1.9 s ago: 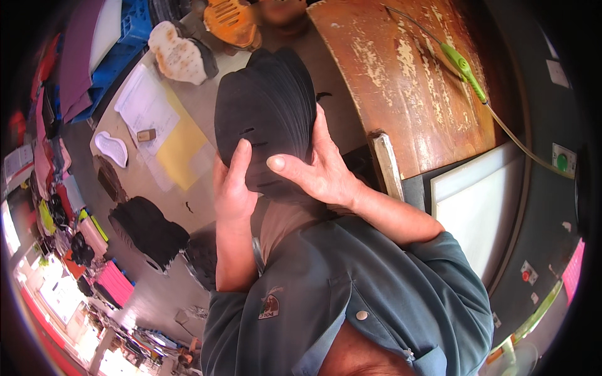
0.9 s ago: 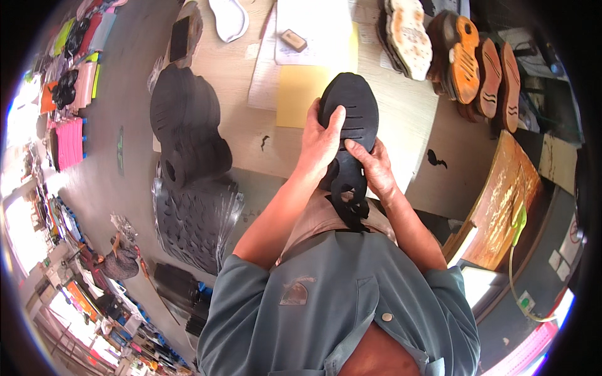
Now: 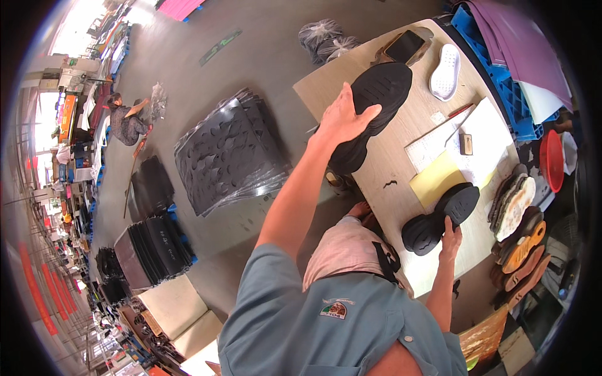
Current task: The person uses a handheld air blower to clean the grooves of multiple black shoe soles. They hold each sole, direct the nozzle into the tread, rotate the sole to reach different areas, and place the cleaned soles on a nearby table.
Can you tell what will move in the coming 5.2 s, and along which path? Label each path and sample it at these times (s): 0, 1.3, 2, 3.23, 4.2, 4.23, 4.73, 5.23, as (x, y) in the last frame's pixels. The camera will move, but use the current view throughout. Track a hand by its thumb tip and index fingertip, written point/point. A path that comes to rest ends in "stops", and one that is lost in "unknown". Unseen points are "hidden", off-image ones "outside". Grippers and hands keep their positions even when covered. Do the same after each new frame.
thick stack of black shoe soles: (370, 111) (346, 107) (339, 106) (302, 96) (292, 124) (292, 126) (317, 125) (350, 127)
stack of black shoe soles: hidden hidden (361, 158) (361, 158) (354, 131) (353, 131) (402, 169) (434, 207)
left hand: (378, 108)/(344, 82) (339, 68)/(345, 80) (322, 68)/(335, 78) (276, 76)/(300, 81) (269, 100)/(294, 102) (269, 100)/(293, 101) (294, 85)/(314, 88) (364, 96)/(364, 103)
right hand: (448, 219)/(451, 220) (380, 125)/(384, 124) (349, 116)/(375, 124) (309, 114)/(353, 104) (358, 117)/(377, 134) (358, 117)/(376, 134) (408, 159)/(422, 170) (446, 212)/(451, 208)

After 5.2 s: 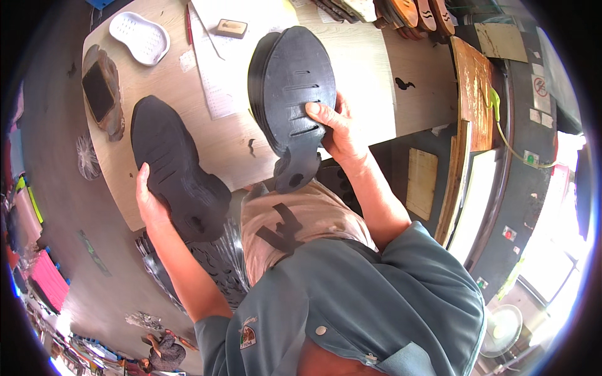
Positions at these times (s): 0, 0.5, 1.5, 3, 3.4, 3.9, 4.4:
thick stack of black shoe soles: (179, 171) (144, 167) (144, 167) hidden hidden hidden hidden
stack of black shoe soles: (294, 108) (372, 101) (463, 137) (477, 141) (466, 137) stops
green air blower gun with metal nozzle: (495, 102) (495, 102) hidden (511, 171) (506, 188) (501, 193) (500, 192)
left hand: (141, 164)/(152, 156) (256, 147)/(223, 96) (475, 140)/(455, 105) (489, 116)/(483, 125) (477, 129)/(475, 106) (463, 150)/(478, 118) (469, 145)/(479, 113)
right hand: (307, 106)/(304, 81) (406, 116)/(383, 79) (484, 147)/(464, 129) (498, 170)/(497, 173) (494, 189)/(494, 191) (487, 197)/(491, 194) (486, 195)/(489, 194)

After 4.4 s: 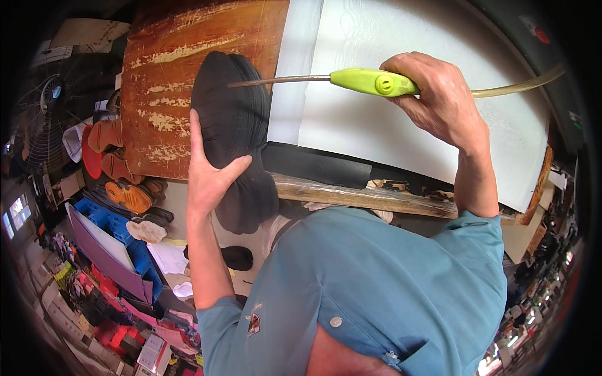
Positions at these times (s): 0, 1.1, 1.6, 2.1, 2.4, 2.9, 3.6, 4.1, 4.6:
stack of black shoe soles: (236, 139) (257, 124) (254, 122) (252, 122) (249, 123) (247, 123) (246, 120) stops
green air blower gun with metal nozzle: (373, 82) (388, 140) (374, 160) (357, 144) (352, 132) (338, 137) (332, 135) (354, 123) (356, 133)
left hand: (244, 158)/(194, 109) (233, 129)/(215, 95) (215, 116)/(203, 89) (214, 124)/(198, 93) (197, 123)/(184, 94) (182, 121)/(179, 97) (198, 111)/(175, 94) (215, 116)/(177, 94) (219, 122)/(176, 99)
right hand: (388, 91)/(391, 76) (415, 136)/(416, 120) (406, 149)/(410, 141) (391, 132)/(390, 122) (382, 124)/(387, 113) (376, 121)/(376, 111) (364, 121)/(369, 110) (378, 120)/(385, 109) (384, 121)/(389, 111)

